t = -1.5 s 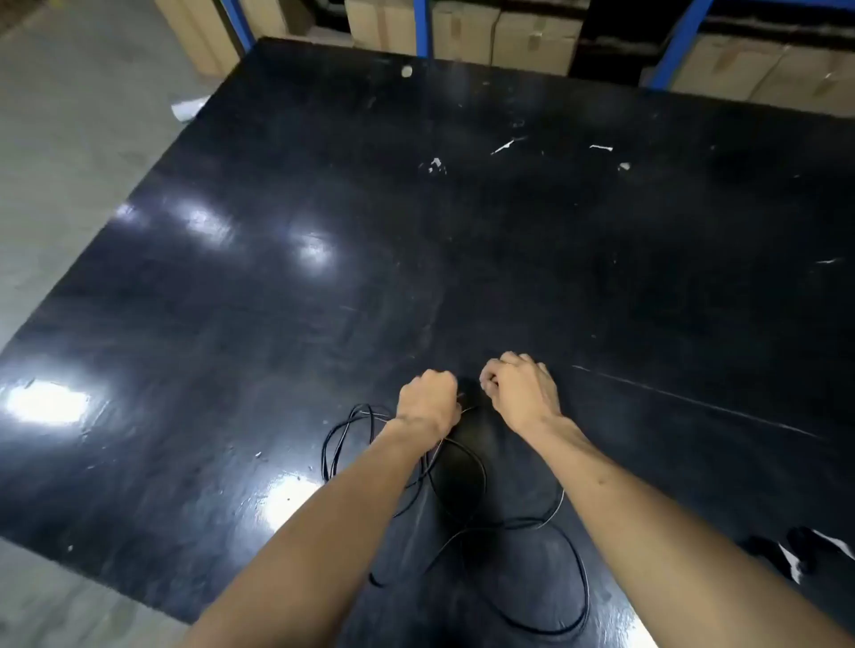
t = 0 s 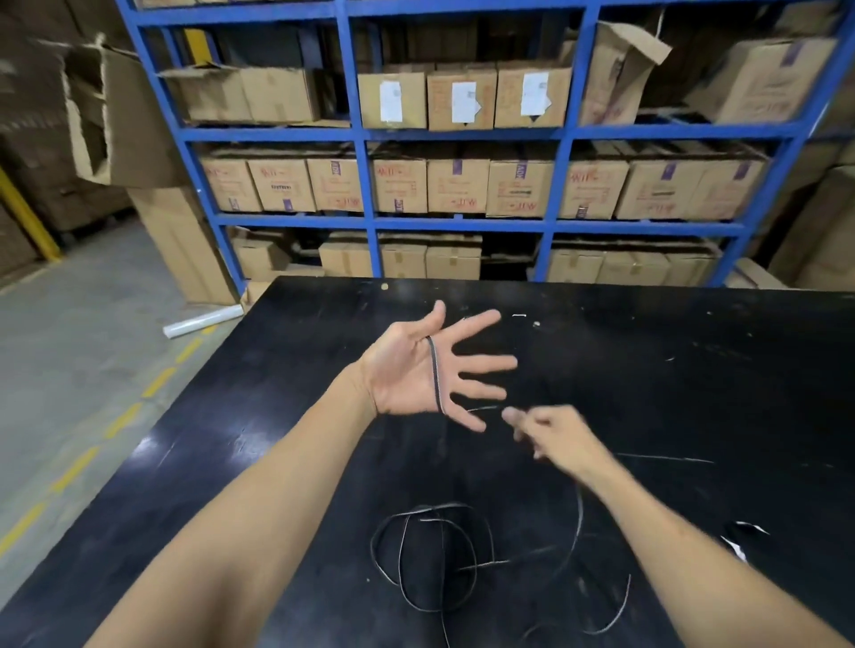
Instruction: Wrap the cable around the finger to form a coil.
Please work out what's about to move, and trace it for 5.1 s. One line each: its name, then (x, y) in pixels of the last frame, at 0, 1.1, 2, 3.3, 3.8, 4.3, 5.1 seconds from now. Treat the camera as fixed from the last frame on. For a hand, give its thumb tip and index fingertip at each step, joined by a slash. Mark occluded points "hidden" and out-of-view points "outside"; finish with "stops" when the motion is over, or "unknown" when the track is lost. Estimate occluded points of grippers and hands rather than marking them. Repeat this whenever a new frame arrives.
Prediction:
black cable: (441, 521) (534, 419) (573, 389) (471, 259) (532, 402) (485, 288) (500, 375)
left hand: (453, 310)/(501, 327) (521, 263)/(574, 271) (477, 262)/(506, 278) (436, 207)/(473, 208) (548, 332)/(584, 367) (447, 241)/(483, 241) (509, 311)/(534, 342)
right hand: (502, 408)/(521, 442) (555, 377)/(569, 398) (571, 273)/(566, 285) (525, 366)/(496, 365) (554, 341)/(583, 338) (527, 329)/(500, 324) (560, 290)/(573, 287)

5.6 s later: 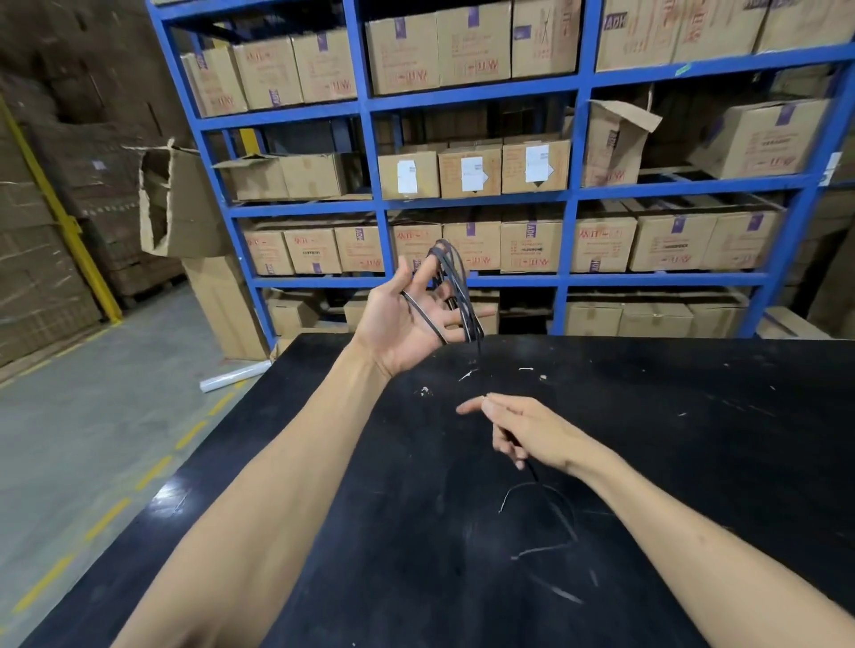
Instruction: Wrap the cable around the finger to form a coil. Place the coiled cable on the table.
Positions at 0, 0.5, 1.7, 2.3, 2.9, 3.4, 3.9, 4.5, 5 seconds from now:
black cable: (456, 294) (473, 437) (447, 444) (453, 332) (453, 446) (433, 352) (466, 435) (465, 394) (462, 378)
left hand: (420, 263)/(463, 259) (486, 380)/(518, 419) (461, 383)/(484, 427) (420, 289)/(467, 289) (457, 384)/(488, 418) (404, 312)/(447, 310) (461, 374)/(513, 397) (445, 340)/(484, 360) (435, 329)/(483, 344)
right hand: (482, 397)/(459, 414) (517, 375)/(533, 374) (502, 377)/(525, 372) (462, 412)/(455, 450) (503, 342)/(512, 345) (462, 441)/(444, 453) (494, 386)/(499, 392) (467, 362)/(460, 349) (470, 353)/(469, 333)

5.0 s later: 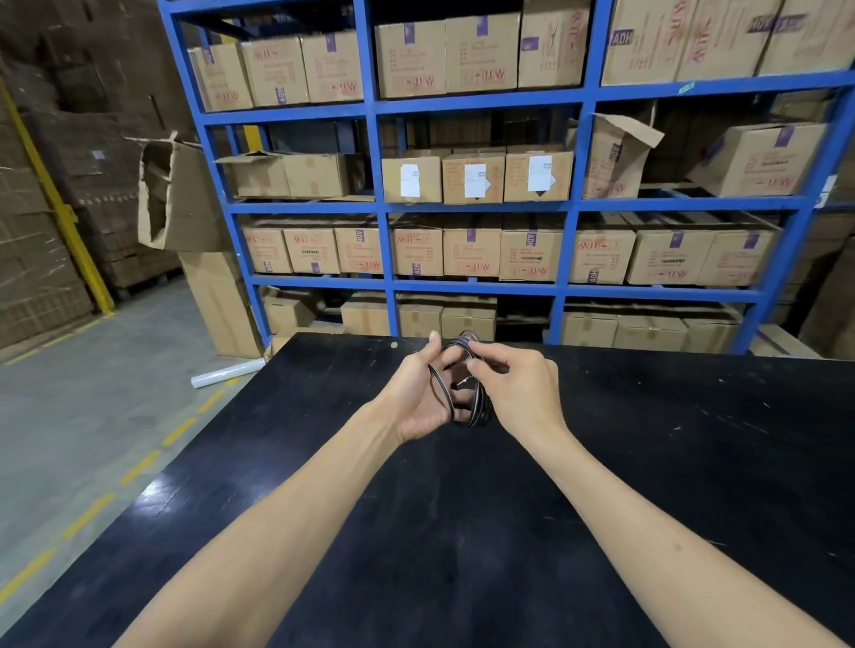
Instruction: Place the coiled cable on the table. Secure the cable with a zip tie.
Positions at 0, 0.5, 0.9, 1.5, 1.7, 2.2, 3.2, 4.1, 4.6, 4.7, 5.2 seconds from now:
black cable: (465, 385) (473, 372) (480, 362) (477, 355) (495, 378) (493, 407) (479, 424) (706, 510) (706, 548) (693, 546) (676, 526)
black tie strip with white tab: (744, 646) (744, 646) (744, 646) (744, 646) (744, 646) (744, 646) (744, 646) (744, 646) (744, 646) (737, 636) (728, 546)
left hand: (439, 334)/(487, 351) (443, 321)/(462, 351) (457, 349)/(471, 353) (493, 376)/(495, 364) (497, 371)/(498, 361) (481, 374)/(495, 366) (469, 389)/(472, 405) (678, 469)/(687, 468) (686, 509)/(691, 510) (673, 509)/(677, 509) (651, 492)/(655, 491)
right hand: (474, 360)/(474, 339) (491, 350)/(496, 333) (492, 345)/(498, 328) (492, 350)/(494, 332) (504, 357)/(500, 339) (501, 369)/(485, 358) (502, 407)/(486, 386) (712, 482)/(705, 477) (766, 603)/(754, 595) (750, 643)/(732, 618) (723, 549)/(728, 550)

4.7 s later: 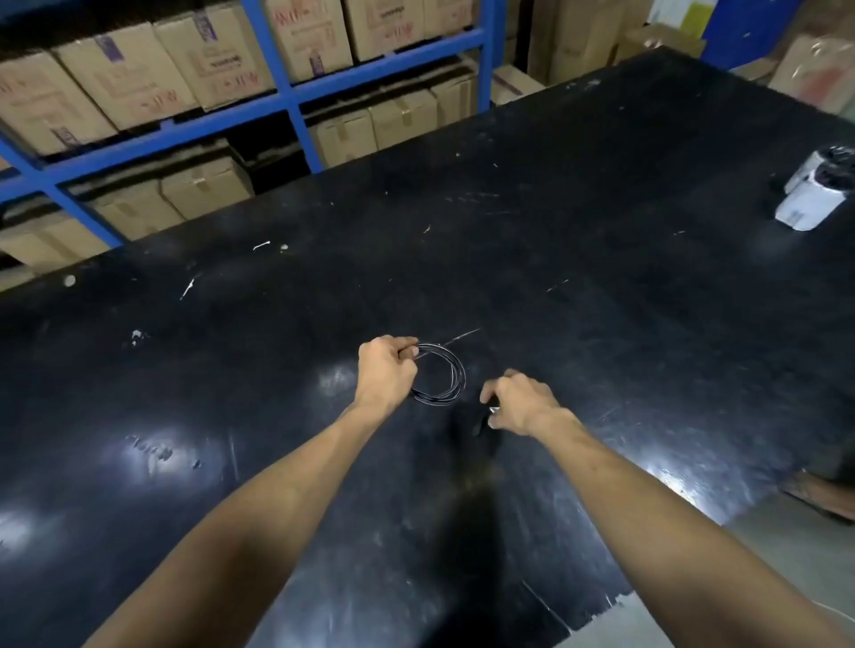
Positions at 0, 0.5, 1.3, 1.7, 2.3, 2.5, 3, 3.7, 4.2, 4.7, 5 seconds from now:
black cable: (434, 374) (420, 359) (346, 317) (374, 290) (371, 294) (375, 294) (370, 333) (344, 318) (354, 334) (377, 335) (411, 350)
black tie strip with white tab: (489, 415) (468, 347) (370, 300) (380, 276) (355, 254) (361, 258) (368, 284) (317, 291) (350, 380) (384, 379) (428, 388)
left hand: (408, 350)/(415, 344) (389, 340)/(396, 334) (299, 300)/(303, 287) (342, 275)/(344, 257) (346, 288)/(350, 257) (338, 287)/(349, 256) (331, 310)/(365, 271) (319, 302)/(324, 299) (328, 284)/(343, 276) (352, 316)/(363, 303) (397, 318)/(403, 332)
right hand: (496, 419)/(484, 403) (464, 353)/(469, 350) (380, 307)/(383, 301) (378, 277)/(390, 264) (371, 250)/(374, 265) (388, 280)/(373, 274) (375, 269)/(377, 277) (331, 322)/(330, 276) (367, 313)/(365, 292) (386, 308)/(383, 287) (416, 319)/(414, 303)

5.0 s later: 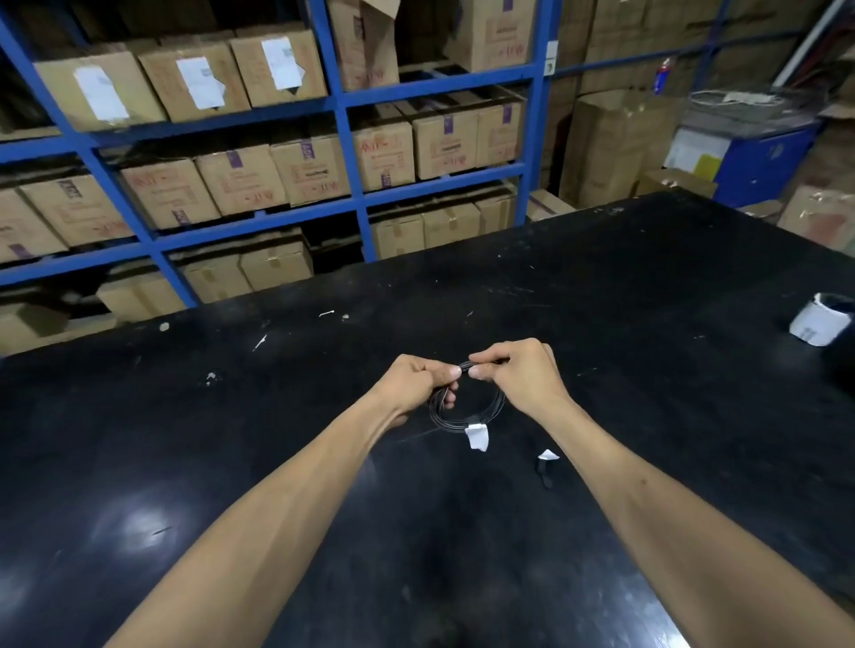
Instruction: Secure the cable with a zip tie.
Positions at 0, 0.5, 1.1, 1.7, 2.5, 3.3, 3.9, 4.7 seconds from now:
black cable: (465, 399) (494, 411) (489, 412) (481, 392) (499, 388) (485, 385) (494, 372) (460, 426)
black tie strip with white tab: (477, 434) (496, 447) (491, 443) (494, 424) (514, 420) (483, 416) (477, 402) (434, 439)
black tie strip with white tab: (545, 464) (545, 464) (535, 429) (486, 398) (504, 364) (487, 363) (517, 341) (489, 421)
left hand: (456, 372)/(460, 385) (484, 391)/(486, 397) (479, 394)/(481, 396) (475, 374)/(474, 376) (496, 372)/(502, 370) (477, 375)/(491, 358) (478, 369)/(480, 357) (438, 435)/(440, 423)
right hand: (472, 374)/(471, 361) (568, 421)/(554, 419) (533, 429)/(536, 438) (498, 386)/(491, 387) (520, 379)/(511, 358) (503, 353)/(498, 352) (529, 342)/(508, 343) (490, 420)/(494, 415)

